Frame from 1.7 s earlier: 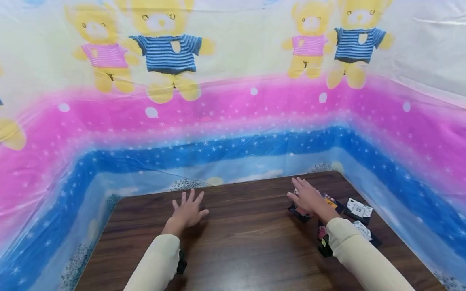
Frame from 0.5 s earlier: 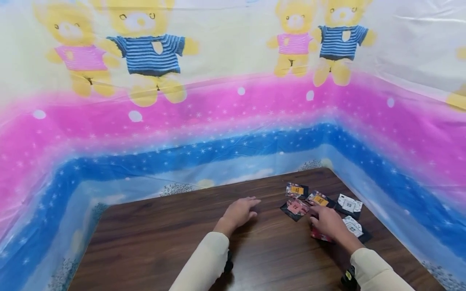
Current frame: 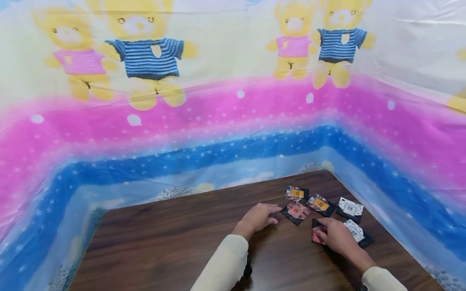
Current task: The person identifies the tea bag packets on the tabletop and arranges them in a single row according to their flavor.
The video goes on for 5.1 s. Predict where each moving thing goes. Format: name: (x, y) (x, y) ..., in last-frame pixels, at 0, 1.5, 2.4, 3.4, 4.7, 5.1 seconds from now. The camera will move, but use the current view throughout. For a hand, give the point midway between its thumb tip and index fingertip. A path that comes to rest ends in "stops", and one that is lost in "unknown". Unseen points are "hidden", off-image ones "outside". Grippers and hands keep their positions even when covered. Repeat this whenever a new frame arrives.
red and black tea bag packet: (296, 212) (298, 213) (293, 216) (278, 219) (237, 218) (226, 219)
left hand: (273, 211) (294, 213) (290, 215) (273, 214) (236, 215) (225, 214)

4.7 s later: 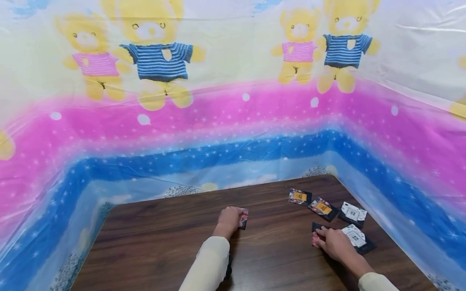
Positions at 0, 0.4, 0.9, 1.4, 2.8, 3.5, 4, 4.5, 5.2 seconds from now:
red and black tea bag packet: (240, 217) (228, 218) (214, 218) (195, 220) (168, 224) stops
red and black tea bag packet: (320, 236) (320, 236) (320, 235) (320, 236) (315, 232) (307, 229) (299, 226) (292, 225) (280, 223)
left hand: (238, 214) (228, 213) (215, 212) (195, 213) (170, 220) stops
right hand: (308, 231) (308, 231) (308, 231) (307, 231) (302, 227) (295, 224) (288, 223) (280, 221) (270, 220)

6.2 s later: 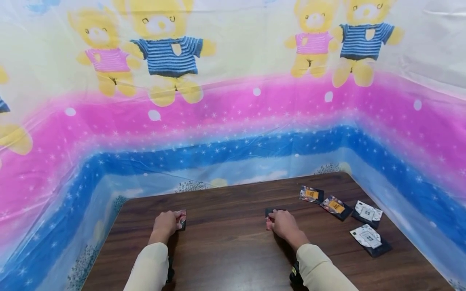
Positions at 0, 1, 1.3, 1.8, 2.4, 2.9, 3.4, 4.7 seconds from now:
red and black tea bag packet: (272, 220) (263, 220) (261, 220) (253, 221) (243, 221) (231, 221) (220, 221) (209, 220)
right hand: (263, 215) (254, 215) (251, 216) (243, 216) (233, 216) (222, 217) (213, 219) (202, 217)

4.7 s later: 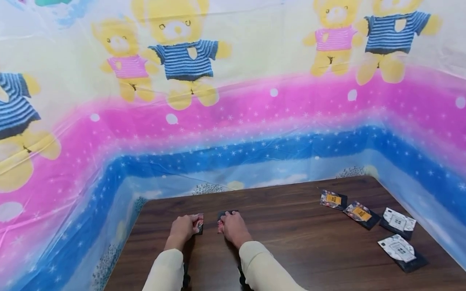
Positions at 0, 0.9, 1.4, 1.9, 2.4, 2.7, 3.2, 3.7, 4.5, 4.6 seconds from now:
right hand: (218, 219) (211, 220) (211, 215) (231, 204) (266, 197) (285, 195) (310, 193) (317, 194) stops

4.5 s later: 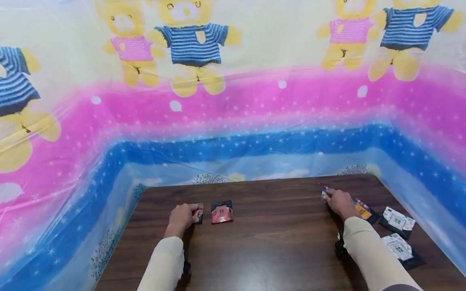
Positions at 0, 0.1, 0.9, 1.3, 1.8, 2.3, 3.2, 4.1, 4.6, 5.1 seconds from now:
orange and black tea bag packet: (332, 196) (332, 196) (326, 198) (323, 199) (317, 200) (312, 201) (301, 203) (287, 204) (282, 206) (273, 206)
right hand: (318, 192) (317, 192) (311, 193) (307, 194) (302, 196) (297, 197) (286, 198) (274, 200) (268, 201) (261, 203)

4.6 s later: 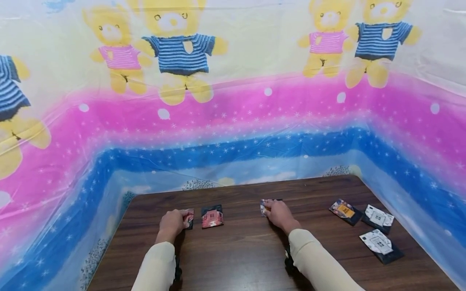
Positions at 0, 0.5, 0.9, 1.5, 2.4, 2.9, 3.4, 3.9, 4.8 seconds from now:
orange and black tea bag packet: (271, 208) (263, 208) (256, 211) (247, 211) (242, 212) stops
right hand: (257, 204) (251, 206) (243, 207) (235, 209) (229, 206) (255, 196) (281, 190) (304, 194) (326, 205)

